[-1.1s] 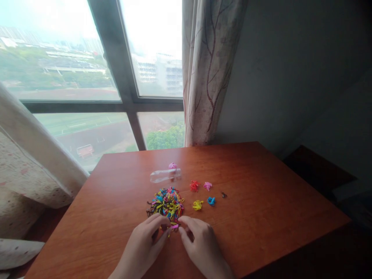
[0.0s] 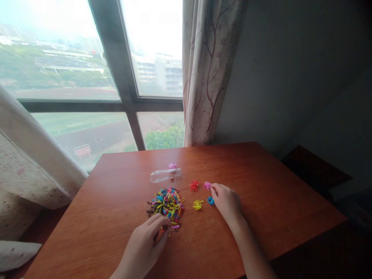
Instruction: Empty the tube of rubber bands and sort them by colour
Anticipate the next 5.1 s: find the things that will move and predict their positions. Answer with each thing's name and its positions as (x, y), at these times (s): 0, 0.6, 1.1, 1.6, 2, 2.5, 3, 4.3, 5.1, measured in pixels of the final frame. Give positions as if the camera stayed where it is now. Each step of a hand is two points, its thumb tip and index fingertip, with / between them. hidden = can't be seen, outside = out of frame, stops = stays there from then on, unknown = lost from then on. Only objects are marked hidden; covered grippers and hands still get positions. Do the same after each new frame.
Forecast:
pink rubber band: (176, 227) (175, 225) (195, 202) (209, 186) hidden hidden hidden hidden hidden
left hand: (168, 228)/(171, 231) (169, 226)/(172, 228) (197, 191)/(198, 192) (213, 185)/(211, 177) (191, 193)/(192, 193) (167, 229)/(174, 229) (162, 237)/(168, 234) (162, 234)/(166, 231) (160, 229)/(163, 229)
right hand: (214, 189)/(212, 191) (211, 197)/(208, 198) (201, 221)/(195, 224) (201, 222)/(194, 225) (200, 223)/(193, 226) (189, 226)/(184, 226) (187, 228)/(184, 233) (205, 211)/(201, 214) (193, 223)/(189, 228)

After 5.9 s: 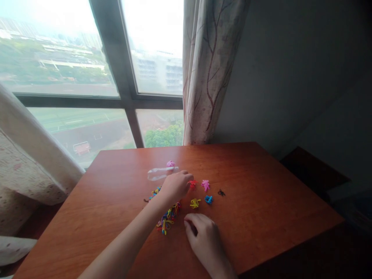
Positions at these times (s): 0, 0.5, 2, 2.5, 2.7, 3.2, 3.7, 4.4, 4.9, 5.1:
yellow rubber band: hidden hidden hidden hidden hidden hidden (165, 227) (172, 224) (179, 210) (192, 202)
left hand: (189, 183)/(192, 184) (168, 212)/(172, 212) (156, 231)/(162, 229) (156, 231)/(162, 229) (157, 231)/(163, 229) (159, 231)/(163, 232) (158, 231)/(163, 228) (166, 229)/(169, 232) (173, 214)/(175, 216) (185, 203)/(186, 207)
right hand: (190, 223)/(184, 226) (189, 223)/(184, 227) (193, 212)/(191, 215) (193, 213)/(190, 215) (185, 222)/(181, 225) (182, 227)/(178, 233) (181, 228)/(179, 234) (176, 231)/(172, 229) (180, 231)/(175, 233) (181, 234)/(177, 239)

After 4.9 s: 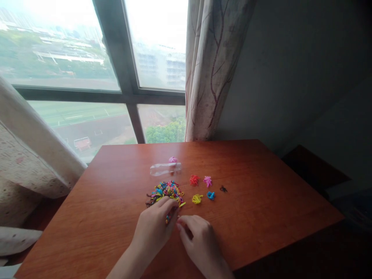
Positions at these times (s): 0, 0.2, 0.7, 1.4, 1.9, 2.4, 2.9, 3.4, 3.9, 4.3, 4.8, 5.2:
yellow rubber band: (182, 205) (194, 198) (192, 197) hidden hidden hidden hidden hidden hidden hidden hidden hidden
red rubber band: hidden hidden hidden hidden hidden hidden (174, 217) (180, 213) (193, 179) hidden hidden hidden
yellow rubber band: hidden hidden hidden hidden hidden hidden hidden hidden hidden hidden (168, 227) (176, 214)
left hand: (175, 208)/(178, 211) (187, 198)/(188, 202) (188, 198)/(189, 200) (155, 224)/(160, 222) (155, 223)/(161, 219) (159, 225)/(164, 223) (158, 225)/(163, 224) (160, 226)/(162, 226) (159, 227)/(162, 231) (160, 230)/(162, 233) (161, 229)/(165, 230) (169, 215)/(173, 217)
right hand: (183, 226)/(177, 227) (183, 228)/(180, 233) (184, 226)/(179, 227) (213, 183)/(210, 181) (201, 195)/(197, 193) (183, 223)/(176, 223) (181, 221)/(177, 220) (186, 212)/(183, 216) (197, 180)/(195, 181) (193, 198)/(189, 200) (180, 217)/(182, 218) (186, 221)/(181, 226)

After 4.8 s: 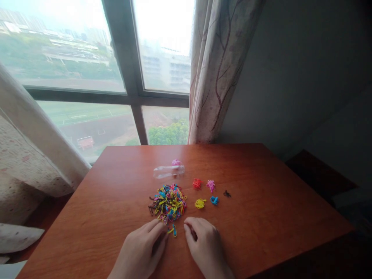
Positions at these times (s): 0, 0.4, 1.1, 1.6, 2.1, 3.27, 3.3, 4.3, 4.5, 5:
yellow rubber band: (170, 231) (179, 219) (198, 202) hidden hidden hidden hidden hidden hidden hidden
blue rubber band: (174, 230) (174, 230) (174, 230) (174, 230) (173, 231) (214, 200) (214, 200) hidden hidden hidden
yellow rubber band: (175, 234) (175, 234) (175, 234) (175, 234) (175, 234) (175, 234) (175, 234) (180, 233) (180, 233) (182, 229)
left hand: (163, 234)/(168, 234) (172, 219)/(175, 222) (192, 203)/(193, 204) (162, 223)/(166, 223) (157, 230)/(163, 228) (157, 231)/(164, 230) (157, 231)/(164, 230) (173, 235)/(176, 240) (173, 235)/(176, 241) (176, 232)/(178, 238)
right hand: (183, 221)/(185, 223) (189, 226)/(184, 230) (190, 227)/(186, 233) (184, 231)/(178, 228) (179, 229)/(173, 226) (219, 200)/(216, 199) (219, 201)/(216, 199) (194, 228)/(187, 228) stops

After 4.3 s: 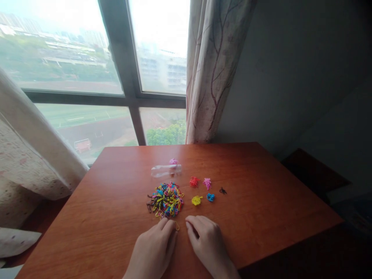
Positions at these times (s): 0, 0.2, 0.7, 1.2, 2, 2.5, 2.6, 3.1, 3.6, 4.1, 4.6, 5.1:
yellow rubber band: (177, 228) (178, 228) (180, 224) (182, 224) (182, 220) (189, 210) (194, 207) (195, 204) (193, 207) hidden hidden hidden
red rubber band: hidden hidden hidden hidden hidden hidden hidden hidden hidden (162, 225) (162, 224) (187, 187)
left hand: (171, 231)/(174, 236) (171, 231)/(174, 237) (174, 228)/(175, 234) (174, 228)/(179, 232) (172, 221)/(176, 223) (182, 210)/(183, 215) (187, 207)/(187, 211) (191, 204)/(190, 207) (170, 216)/(172, 219) (158, 229)/(159, 229) (162, 225)/(165, 224) (184, 188)/(185, 190)
right hand: (191, 223)/(185, 224) (191, 224)/(185, 226) (192, 223)/(185, 225) (192, 223)/(185, 225) (192, 223)/(186, 225) (194, 227)/(188, 230) (194, 226)/(188, 231) (195, 226)/(188, 230) (193, 227)/(187, 229) (188, 227)/(182, 228) (184, 227)/(178, 227) (185, 227)/(179, 226)

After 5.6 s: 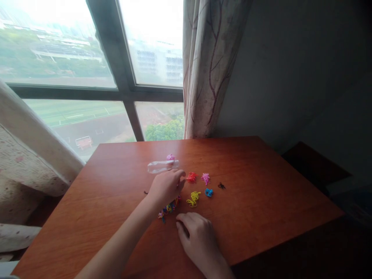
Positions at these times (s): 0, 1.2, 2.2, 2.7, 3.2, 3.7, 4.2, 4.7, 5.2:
blue rubber band: (163, 221) (163, 216) (177, 219) (167, 223) (209, 194) (209, 196) hidden hidden hidden
left hand: (182, 180)/(184, 179) (155, 218)/(158, 217) (158, 221)/(161, 218) (159, 224)/(166, 224) (157, 222)/(164, 220) (158, 221)/(164, 220) (159, 221)/(163, 222) stops
right hand: (182, 224)/(175, 224) (170, 220)/(166, 223) (184, 222)/(182, 228) (175, 224)/(172, 230) (211, 197)/(209, 200) (212, 197)/(209, 199) (169, 223)/(163, 218) (166, 224)/(161, 224) (168, 223)/(165, 224)

